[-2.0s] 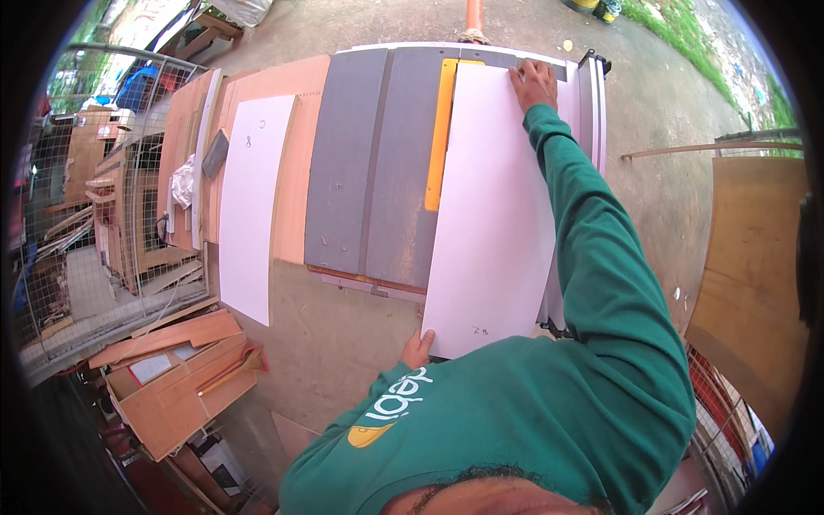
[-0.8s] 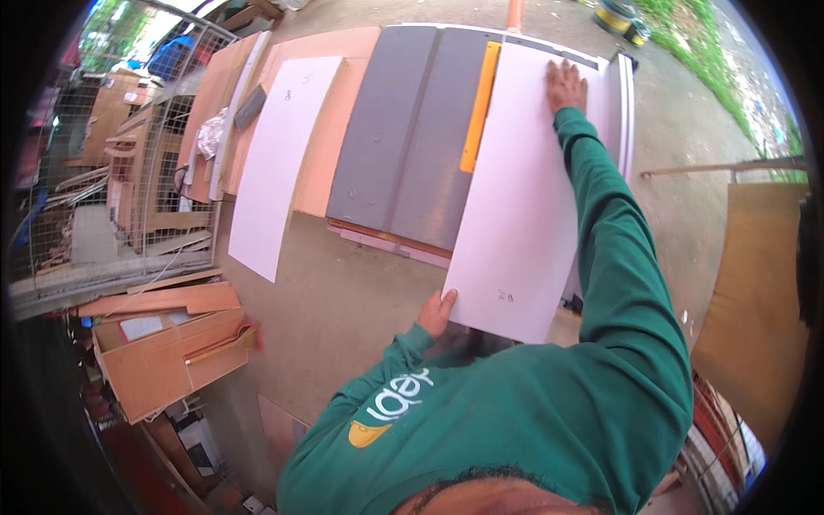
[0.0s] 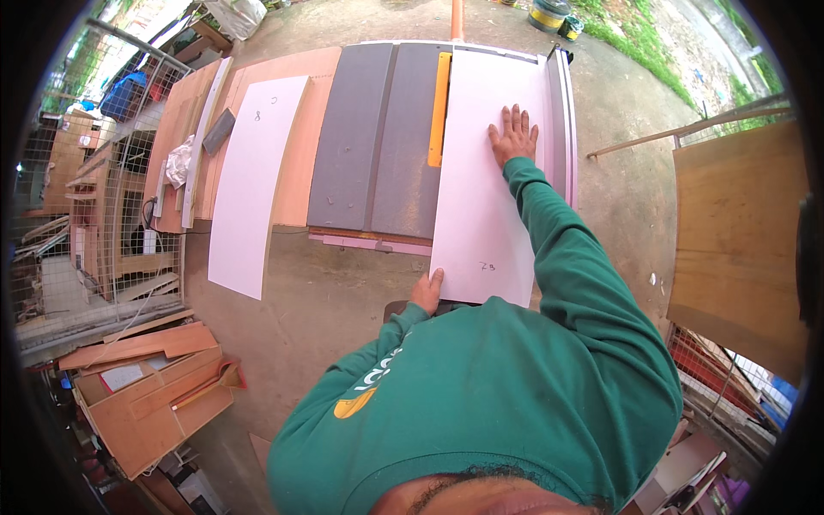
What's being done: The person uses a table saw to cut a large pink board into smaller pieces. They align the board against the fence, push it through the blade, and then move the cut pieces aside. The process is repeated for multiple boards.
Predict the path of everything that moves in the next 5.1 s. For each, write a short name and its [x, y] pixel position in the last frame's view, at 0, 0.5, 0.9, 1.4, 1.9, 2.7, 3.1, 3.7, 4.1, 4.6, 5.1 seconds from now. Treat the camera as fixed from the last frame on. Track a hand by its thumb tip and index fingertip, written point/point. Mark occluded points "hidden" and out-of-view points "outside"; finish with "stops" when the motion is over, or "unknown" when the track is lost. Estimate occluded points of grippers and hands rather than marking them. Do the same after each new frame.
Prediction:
large pale pink board marked 28: [491, 164] [492, 159] [491, 158] [492, 154] [493, 153] [492, 149] [492, 151] [493, 147] [493, 145] stops
left hand: [439, 269]/[435, 275] [440, 265]/[437, 273] [439, 263]/[437, 268] [438, 259]/[437, 264] [440, 254]/[439, 266] [440, 257]/[441, 273] [458, 276]/[467, 294] [461, 272]/[469, 290] [460, 271]/[468, 288] stops

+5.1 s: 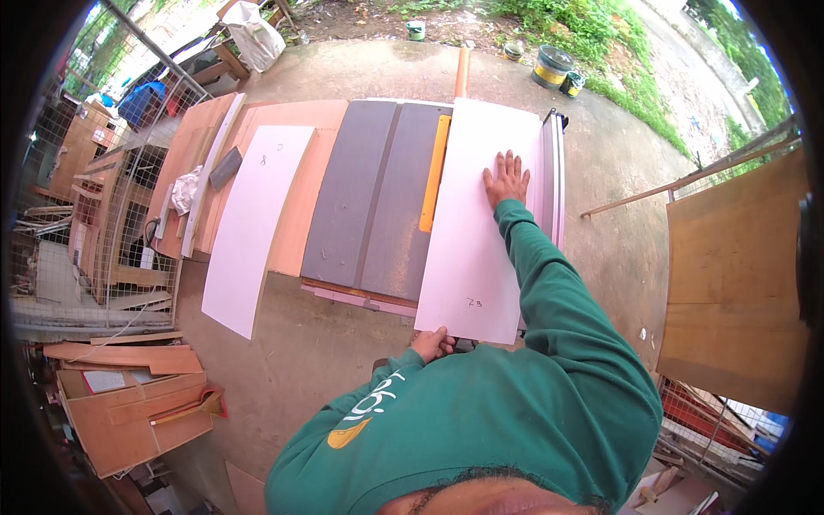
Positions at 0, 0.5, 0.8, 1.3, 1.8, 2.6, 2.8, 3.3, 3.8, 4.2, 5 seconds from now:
large pale pink board marked 28: [484, 206] [486, 204] [486, 203] [486, 202] [485, 197] [485, 193] [485, 192] [485, 188] [483, 188] stops
left hand: [443, 326]/[451, 342] [445, 323]/[450, 339] [446, 323]/[450, 339] [445, 321]/[451, 337] [446, 317]/[451, 334] [446, 311]/[450, 329] [446, 310]/[450, 328] [446, 307]/[451, 325] [443, 307]/[446, 325] [436, 306]/[442, 323] [456, 312]/[462, 325]

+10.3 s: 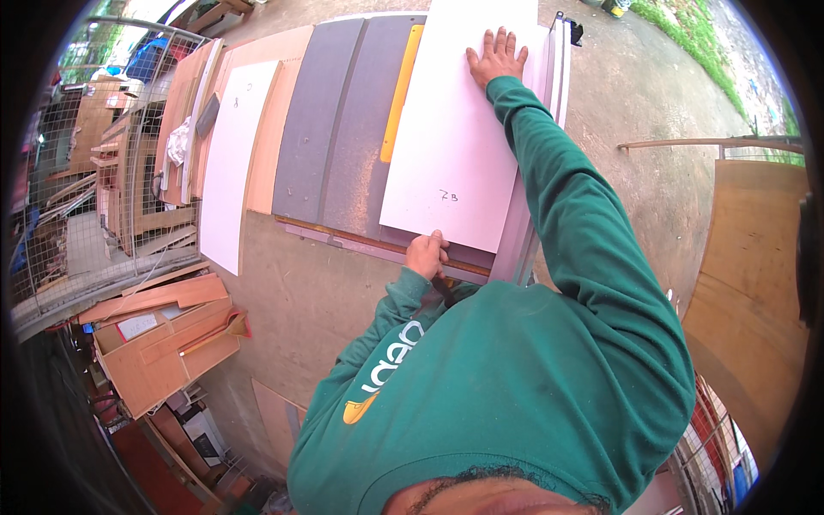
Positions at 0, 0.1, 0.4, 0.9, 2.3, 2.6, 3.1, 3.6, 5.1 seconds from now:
large pale pink board marked 28: [467, 95] [467, 95] [468, 90] [469, 88] [469, 83] [469, 82] [470, 80] stops

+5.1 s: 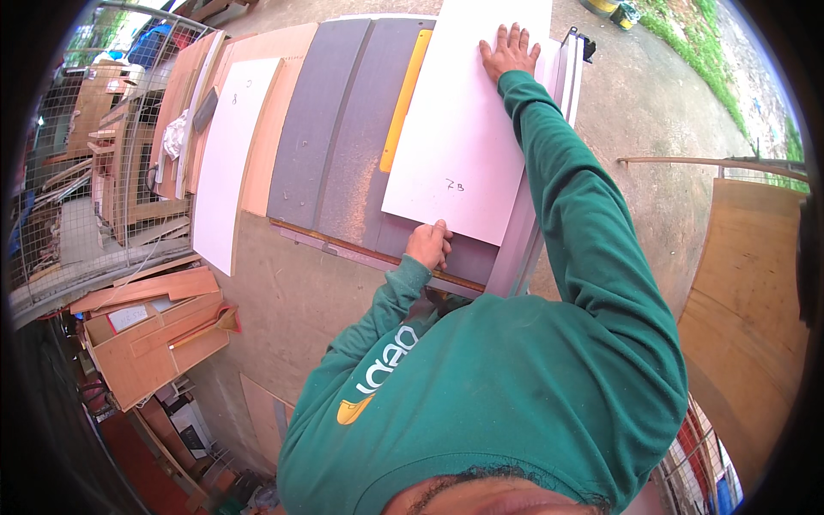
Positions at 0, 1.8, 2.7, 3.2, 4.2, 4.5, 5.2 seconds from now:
left hand: [440, 220]/[448, 240] [443, 214]/[450, 234] [444, 210]/[450, 230] [444, 208]/[451, 229] [445, 204]/[452, 225] [446, 203]/[451, 223] [446, 198]/[451, 218]

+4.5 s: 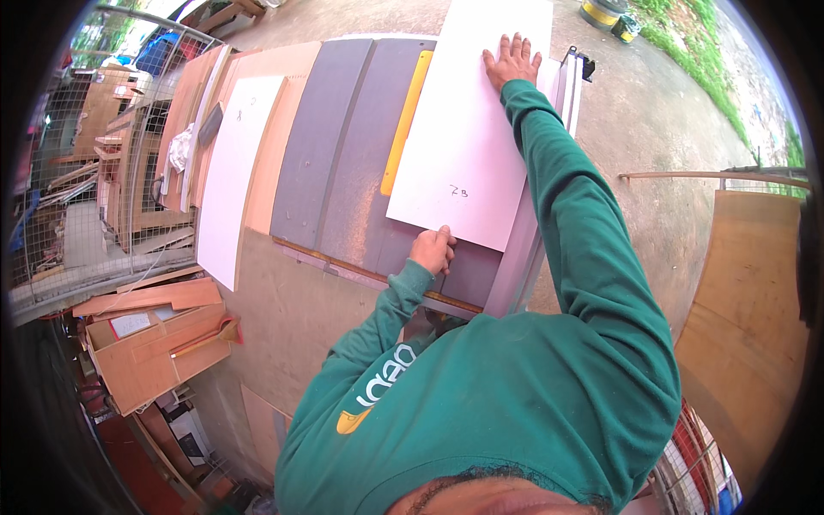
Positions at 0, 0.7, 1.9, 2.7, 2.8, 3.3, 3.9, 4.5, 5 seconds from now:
large pale pink board marked 28: [482, 95] [476, 99] [479, 91] [483, 87] [483, 87] [485, 85] [486, 83] stops
left hand: [446, 225]/[451, 245] [445, 220]/[451, 241] [445, 215]/[452, 235] [450, 210]/[455, 231] [450, 210]/[455, 231] [451, 208]/[458, 229] [453, 205]/[460, 226] unknown

